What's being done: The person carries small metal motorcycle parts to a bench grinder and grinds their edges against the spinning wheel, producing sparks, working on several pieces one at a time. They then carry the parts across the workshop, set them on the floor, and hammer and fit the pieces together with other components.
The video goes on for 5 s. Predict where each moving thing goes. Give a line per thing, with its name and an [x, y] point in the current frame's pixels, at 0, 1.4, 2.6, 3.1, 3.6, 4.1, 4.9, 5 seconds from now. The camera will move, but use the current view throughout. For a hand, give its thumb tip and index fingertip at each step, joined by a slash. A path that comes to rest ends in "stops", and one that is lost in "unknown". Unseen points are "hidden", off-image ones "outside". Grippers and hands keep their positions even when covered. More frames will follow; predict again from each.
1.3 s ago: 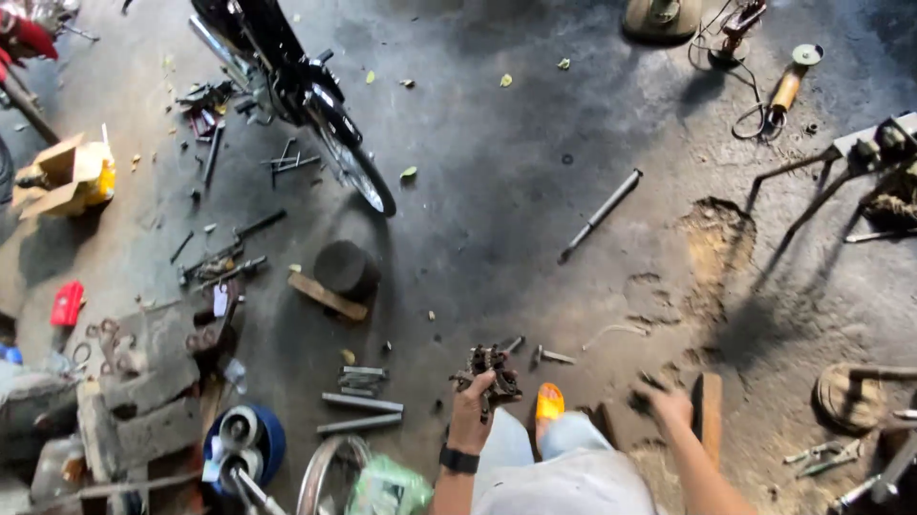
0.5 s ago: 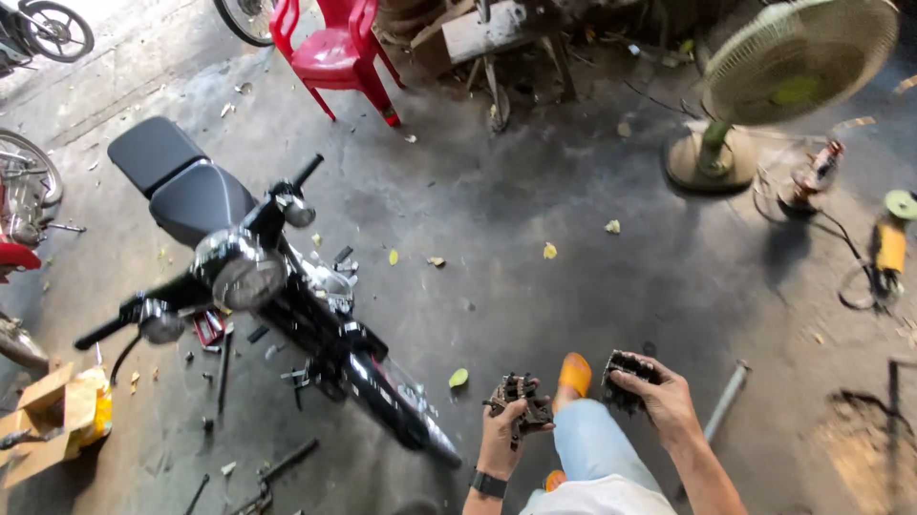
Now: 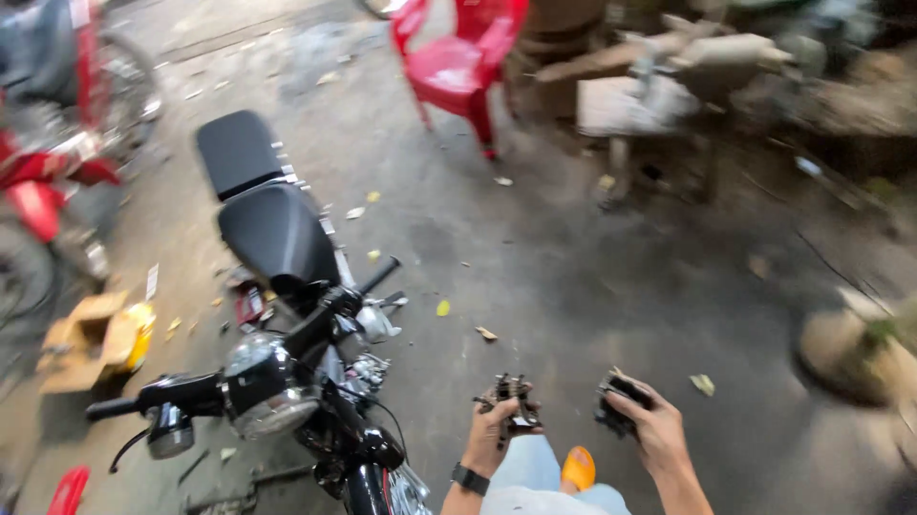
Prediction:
bunch of metal clutch shoes: [512, 405] [601, 108] stops
stack of dark clutch shoes: [620, 405] [575, 262] [578, 92] [569, 107] [601, 124] [613, 116] [623, 131] [625, 133]
curved metal clutch shoe: hidden hidden hidden hidden hidden [630, 163] [638, 123] [641, 120]
left hand: [514, 401]/[520, 386] [597, 108]/[600, 97] [583, 85]/[588, 97] [577, 99]/[576, 111] [607, 122]/[607, 128] [625, 117]/[617, 112] [637, 123]/[640, 128] [638, 120]/[640, 126]
right hand: [617, 396]/[618, 380] [564, 251]/[562, 257] [642, 89]/[652, 87] [696, 134]/[702, 129] [691, 128]/[697, 126] [628, 158]/[633, 160] [645, 118]/[649, 123] [648, 113]/[652, 119]

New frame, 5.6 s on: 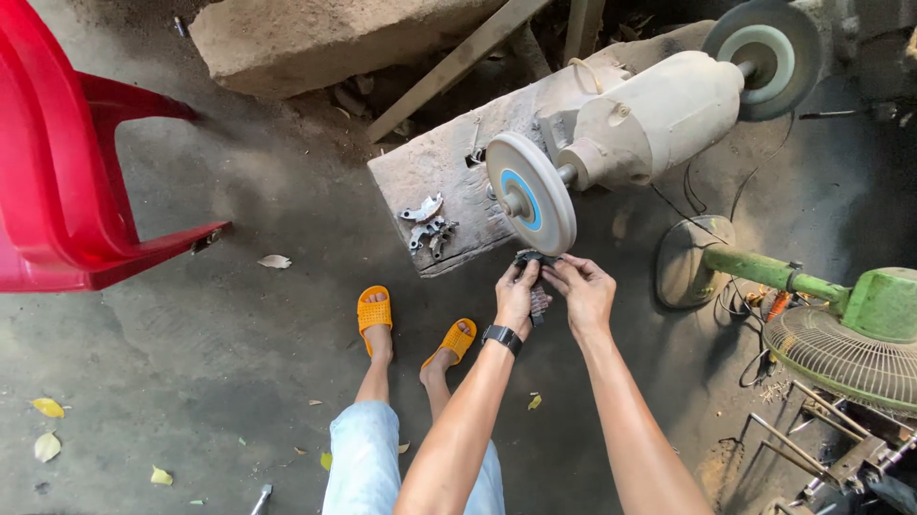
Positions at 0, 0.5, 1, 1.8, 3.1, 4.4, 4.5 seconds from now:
stack of dark clutch shoes: [537, 302] [549, 297] [555, 295] [563, 298] [522, 315] hidden hidden
curved metal clutch shoe: [536, 259] [548, 256] [556, 255] [564, 254] [520, 270] [533, 279] [533, 266]
left hand: [534, 261]/[539, 258] [544, 256]/[550, 255] [554, 256]/[560, 258] [560, 256]/[567, 253] [521, 279]/[522, 266] [517, 288]/[516, 280] [515, 274]/[514, 272]
right hand: [564, 262]/[562, 257] [573, 255]/[572, 250] [581, 258]/[582, 252] [589, 257]/[591, 251] [549, 276]/[557, 271] [539, 284]/[536, 275] [540, 270]/[535, 263]

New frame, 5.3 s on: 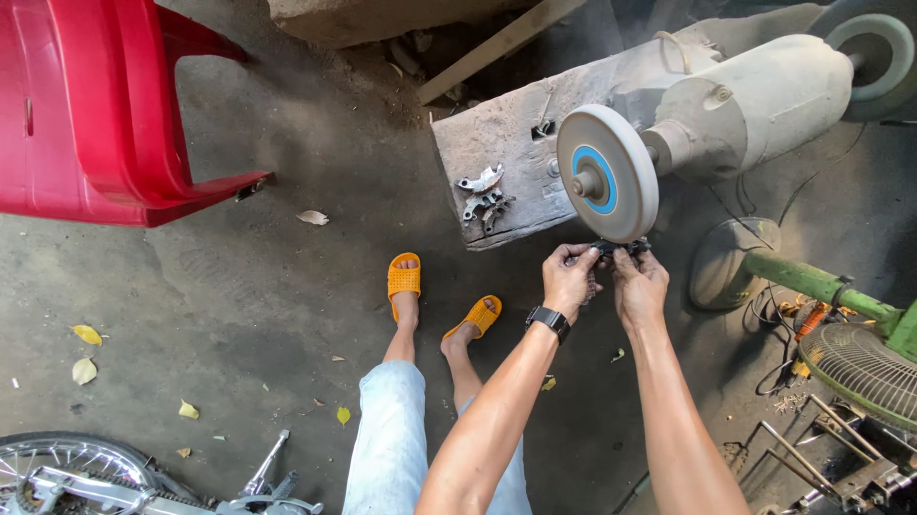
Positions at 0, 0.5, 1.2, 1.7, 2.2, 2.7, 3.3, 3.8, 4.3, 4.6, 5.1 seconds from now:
curved metal clutch shoe: [616, 249] [623, 247] [573, 284] [528, 199] stops
curved metal clutch shoe: hidden hidden hidden [485, 312] [586, 283] [600, 250] [618, 242] [616, 243] [612, 243] [616, 244] [626, 245]
left hand: [595, 249]/[593, 250] [602, 251]/[600, 252] [540, 301]/[532, 292] [485, 291]/[483, 269] [586, 290]/[578, 267] [599, 252]/[598, 244] [613, 244]/[615, 241] [614, 244]/[615, 238] [610, 243]/[610, 237] [614, 244]/[614, 237] [623, 245]/[623, 238]
right hand: [619, 250]/[619, 241] [626, 248]/[625, 243] [578, 286]/[567, 277] [528, 274]/[523, 262] [595, 293]/[601, 273] [626, 258]/[628, 249] [645, 248]/[646, 243] [645, 249]/[645, 244] [640, 250]/[641, 249] [644, 251]/[645, 250] [652, 252]/[654, 250]

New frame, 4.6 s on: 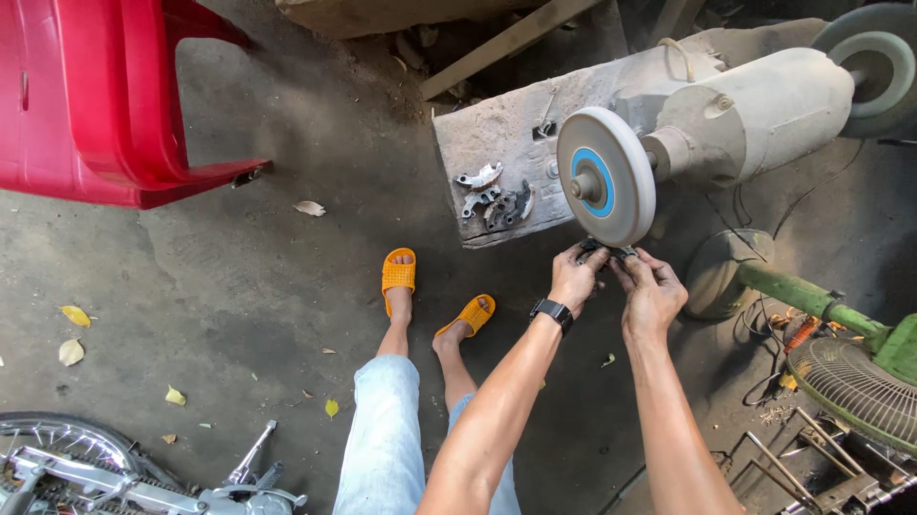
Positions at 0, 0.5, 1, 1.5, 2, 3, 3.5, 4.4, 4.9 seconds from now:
curved metal clutch shoe: [608, 250] [617, 252] [589, 244] [601, 246] [594, 250] [583, 282] [587, 241] [607, 246] [622, 248]
left hand: [606, 250]/[606, 244] [614, 252]/[615, 245] [591, 249]/[594, 242] [605, 250]/[607, 245] [594, 253]/[595, 243] [565, 291]/[555, 276] [572, 245]/[570, 244] [584, 246]/[583, 244] [594, 250]/[595, 246]
right hand: [635, 259]/[635, 258] [643, 260]/[645, 258] [622, 251]/[624, 248] [636, 249]/[640, 245] [622, 250]/[631, 245] [589, 286]/[581, 277] [598, 247]/[592, 238] [610, 250]/[609, 241] [622, 251]/[622, 245]

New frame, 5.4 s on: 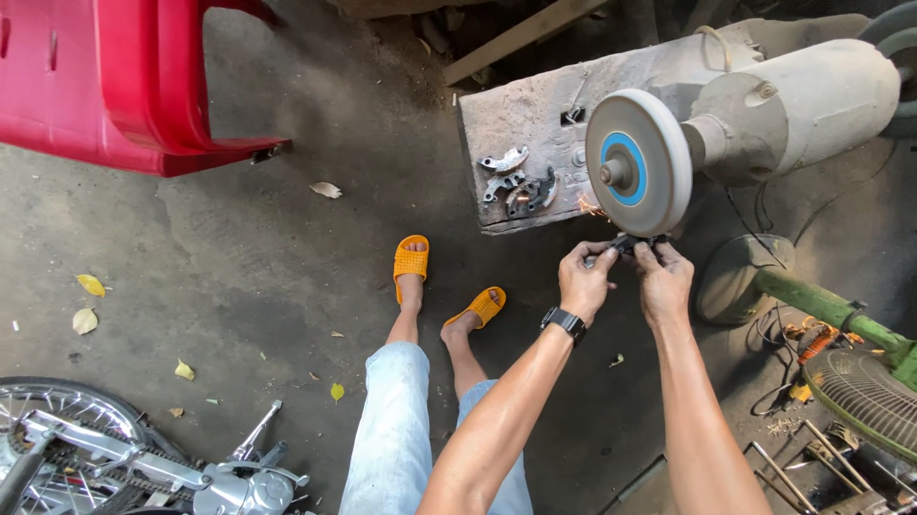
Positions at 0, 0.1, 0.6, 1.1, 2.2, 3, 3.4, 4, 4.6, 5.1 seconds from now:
curved metal clutch shoe: [635, 243] [625, 245] [593, 253] [547, 190] stops
curved metal clutch shoe: hidden hidden hidden [473, 267] [614, 241] [644, 240] [653, 243] [621, 237] [585, 282] [612, 253]
left hand: [615, 250]/[615, 247] [612, 253]/[612, 250] [569, 273]/[568, 268] [473, 267]/[464, 246] [610, 243]/[615, 236] [637, 241]/[642, 236] [645, 243]/[650, 237] [619, 242]/[620, 231] [581, 291]/[583, 264] [598, 261]/[593, 252]
right hand: [641, 242]/[638, 238] [637, 243]/[634, 242] [599, 257]/[589, 252] [540, 209]/[551, 200] [648, 247]/[650, 240] [672, 248]/[675, 242] [679, 251]/[683, 245] [654, 238]/[665, 235] [592, 296]/[594, 273] [618, 260]/[613, 249]

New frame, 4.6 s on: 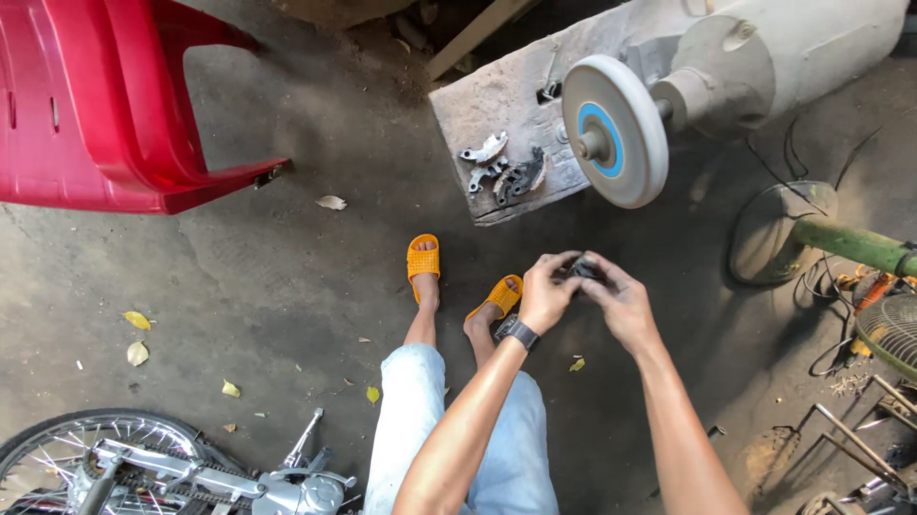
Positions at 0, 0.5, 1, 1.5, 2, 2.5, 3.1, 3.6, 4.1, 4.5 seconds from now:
bunch of metal clutch shoes: [486, 162] [486, 162] [486, 162] [486, 162] [486, 162] [486, 162] [486, 162] [475, 157] [424, 197] hidden
curved metal clutch shoe: [582, 267] [605, 235] [599, 214] [635, 217] [610, 220] [607, 224] [530, 264] [508, 174] [481, 162] [482, 169]
curved metal clutch shoe: hidden hidden hidden hidden hidden hidden hidden hidden [449, 180] [573, 255]
left hand: [578, 277]/[578, 250] [590, 245]/[585, 236] [585, 219]/[581, 220] [609, 219]/[607, 218] [597, 229]/[595, 228] [598, 240]/[592, 239] [486, 193]/[474, 165] [466, 166]/[466, 141] [437, 190]/[432, 179] [555, 247]/[564, 248]
right hand: [590, 281]/[591, 257] [613, 241]/[608, 230] [611, 216]/[605, 208] [638, 220]/[637, 210] [620, 217]/[619, 218] [617, 218]/[612, 219] [531, 262]/[531, 255] [497, 184]/[508, 187] [494, 168]/[501, 163] [573, 262]/[572, 248]

